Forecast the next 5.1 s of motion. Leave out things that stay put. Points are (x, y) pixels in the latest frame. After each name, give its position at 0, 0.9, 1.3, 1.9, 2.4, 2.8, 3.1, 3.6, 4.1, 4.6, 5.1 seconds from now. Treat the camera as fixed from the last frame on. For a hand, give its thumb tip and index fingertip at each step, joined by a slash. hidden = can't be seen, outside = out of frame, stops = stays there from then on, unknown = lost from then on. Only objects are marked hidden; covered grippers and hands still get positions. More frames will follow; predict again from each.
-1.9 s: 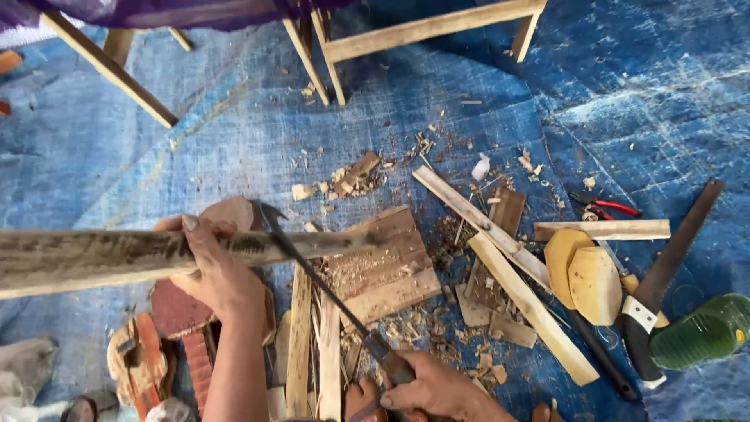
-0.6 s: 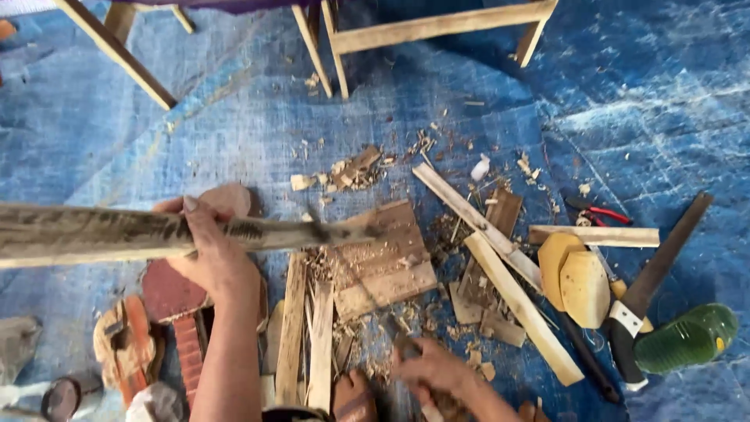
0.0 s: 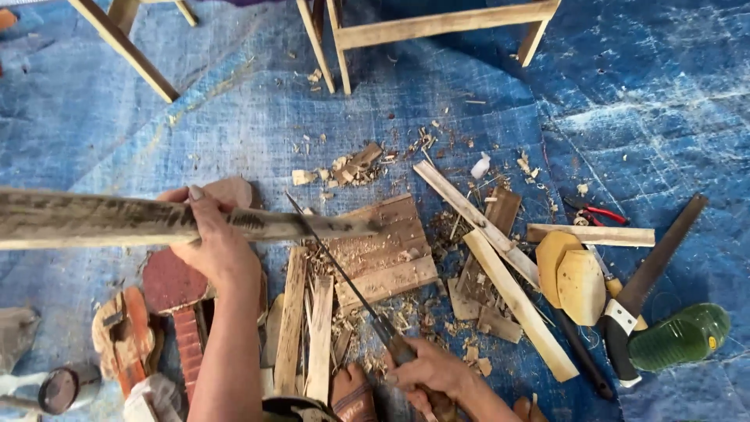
curved billhook knife with wooden handle: (377, 318) (390, 327) (399, 309) (381, 313) (394, 302) (394, 293) (380, 305) (380, 313) (391, 302) (384, 304) (376, 311)
right hand: (391, 379)/(394, 372) (392, 370)/(400, 369) (398, 354)/(408, 354) (387, 363)/(394, 358) (394, 349)/(407, 348) (391, 348)/(402, 342) (383, 358)/(393, 357) (388, 363)/(396, 359) (394, 345)/(407, 348) (391, 350)/(396, 348) (385, 363)/(395, 361)

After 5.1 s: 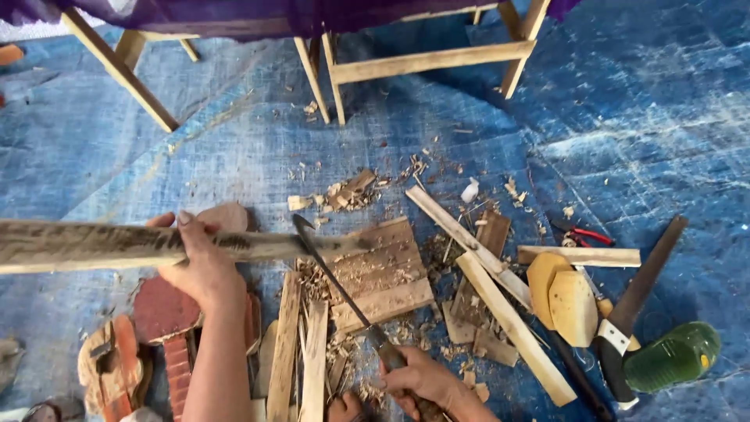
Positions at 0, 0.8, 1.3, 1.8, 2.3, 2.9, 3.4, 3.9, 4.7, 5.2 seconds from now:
long wooden stick: (176, 246) (183, 246) (181, 243) (107, 273) (310, 260) (516, 267) (151, 212) (153, 370) (164, 365) (214, 319)
curved billhook knife with wooden handle: (369, 328) (378, 328) (380, 311) (424, 343) (412, 415) (412, 415) (416, 330) (463, 336) (463, 352) (414, 365)
left hand: (188, 216)/(172, 214) (197, 219)/(182, 212) (190, 219)/(180, 212) (93, 242)/(94, 239) (260, 218)/(274, 228) (511, 332)/(492, 249) (170, 206)/(157, 194) outside/(34, 343) outside/(113, 327) (130, 317)/(102, 257)
right hand: (379, 382)/(389, 380) (388, 377)/(392, 374) (388, 355)/(392, 350) (441, 382)/(443, 374) (465, 319)/(452, 244) (475, 253)/(471, 243) (412, 344)/(414, 311) (450, 349)/(453, 329) (447, 338)/(443, 329) (406, 402)/(407, 385)

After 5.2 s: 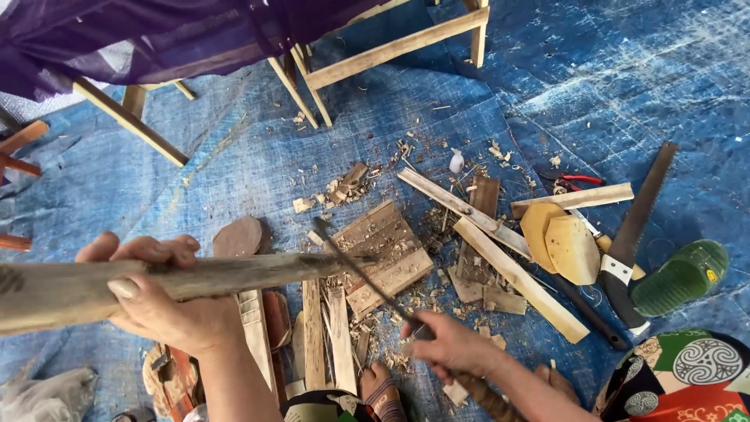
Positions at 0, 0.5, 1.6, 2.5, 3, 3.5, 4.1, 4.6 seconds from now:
long wooden stick: (193, 280) (200, 273) (177, 268) (153, 269) (161, 270) (159, 270) (154, 280) (182, 269)
curved billhook knife with wooden handle: (410, 321) (389, 322) (379, 331) (380, 334) (385, 324) (388, 321) (424, 320) (395, 321)
left hand: (116, 276)/(96, 240) (117, 270)/(126, 257) (98, 244)/(114, 239) (114, 239)/(118, 233) (129, 238)/(134, 233) (132, 240)/(133, 229) (156, 251)/(150, 235) (137, 239)/(142, 231)
right hand: (405, 354)/(407, 341) (382, 357)/(394, 347) (375, 374)/(383, 360) (384, 381)/(387, 363) (386, 363)/(393, 350) (390, 358)/(394, 349) (422, 341)/(426, 339) (390, 357)/(398, 348)

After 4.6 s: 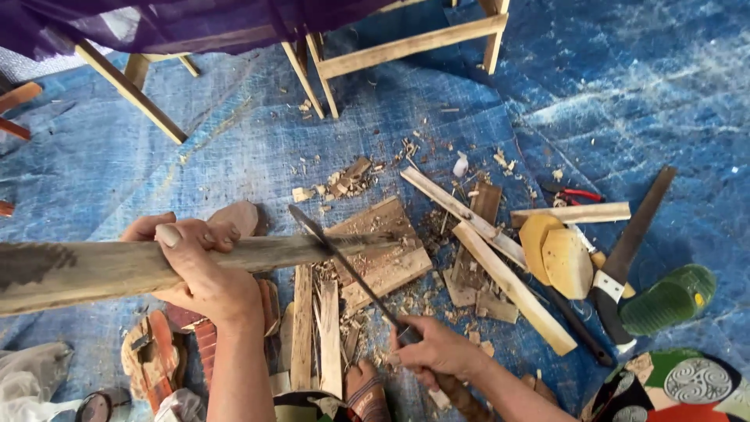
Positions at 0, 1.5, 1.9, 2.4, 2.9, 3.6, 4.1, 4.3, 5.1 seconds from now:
long wooden stick: (199, 261) (180, 262) (183, 260) (185, 258) (195, 254) (196, 252) (193, 260) stops
curved billhook knife with wooden handle: (397, 326) (387, 328) (383, 343) (382, 347) (383, 330) (382, 338) (383, 342) (394, 324) (396, 326)
left hand: (159, 228)/(162, 220) (153, 220)/(141, 219) (157, 223)/(150, 219) (165, 222)/(156, 218) (167, 220)/(166, 218) (173, 217)/(162, 215) (160, 225)/(161, 223) (160, 227)/(159, 223) (172, 232)/(164, 227)
right hand: (391, 361)/(399, 353) (381, 363)/(390, 354) (375, 382)/(388, 373) (377, 392)/(387, 377) (379, 372)/(391, 362) (377, 382)/(390, 368) (377, 386)/(389, 373) (387, 359)/(397, 353) (396, 357)/(401, 351)

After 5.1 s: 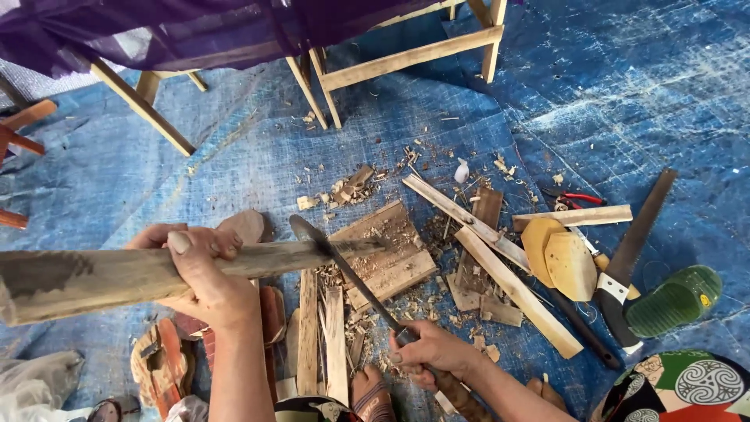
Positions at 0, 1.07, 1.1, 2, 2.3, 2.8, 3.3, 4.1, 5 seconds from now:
long wooden stick: (199, 267) (204, 271) (205, 273) (197, 281) (199, 275) (192, 279) (189, 281) (174, 288) (175, 293)
curved billhook knife with wooden handle: (396, 328) (380, 349) (385, 339) (395, 330) (381, 360) (392, 339) (383, 359) (394, 330) (390, 334)
left hand: (177, 236)/(169, 231) (160, 238)/(157, 237) (160, 238)/(156, 238) (169, 248)/(167, 247) (167, 241)/(158, 240) (172, 249)/(168, 245) (156, 253)/(158, 250) (119, 267)/(133, 267) (112, 279)/(124, 266)
right hand: (396, 359)/(402, 353) (381, 382)/(388, 373) (380, 377)/(388, 370) (392, 359)/(404, 357) (383, 405)/(391, 392) (389, 377)/(397, 366) (380, 399)/(390, 387) (390, 358)/(395, 354) (384, 367)/(393, 361)

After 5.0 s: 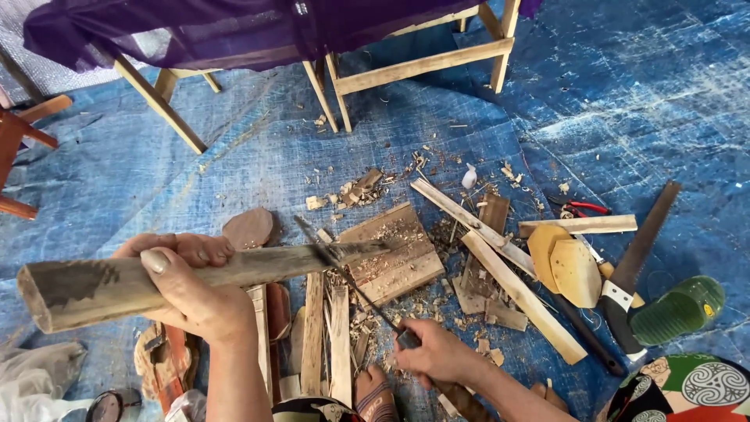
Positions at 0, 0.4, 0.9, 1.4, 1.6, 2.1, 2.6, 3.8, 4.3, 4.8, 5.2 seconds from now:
curved billhook knife with wooden handle: (398, 332) (403, 330) (407, 331) (395, 360) (407, 331) (395, 363) (403, 337) (401, 333) (395, 349) (392, 358) (404, 333)
left hand: (152, 255)/(158, 245) (138, 251)/(151, 246) (148, 246)/(158, 243) (151, 249)/(165, 248) (147, 248)/(157, 244) (136, 244)/(150, 238) (147, 249)/(150, 243) (140, 251)/(145, 244) (150, 235)/(155, 238) (143, 243)/(146, 240) (147, 251)/(156, 250)
right hand: (392, 363)/(401, 358) (394, 360)/(407, 356) (400, 360)/(401, 328) (391, 403)/(400, 389) (399, 360)/(410, 357) (393, 405)/(403, 391) (398, 366)/(405, 362) (395, 362)/(402, 358) (388, 385)/(398, 378) (387, 400)/(399, 389) (400, 359)/(407, 357)

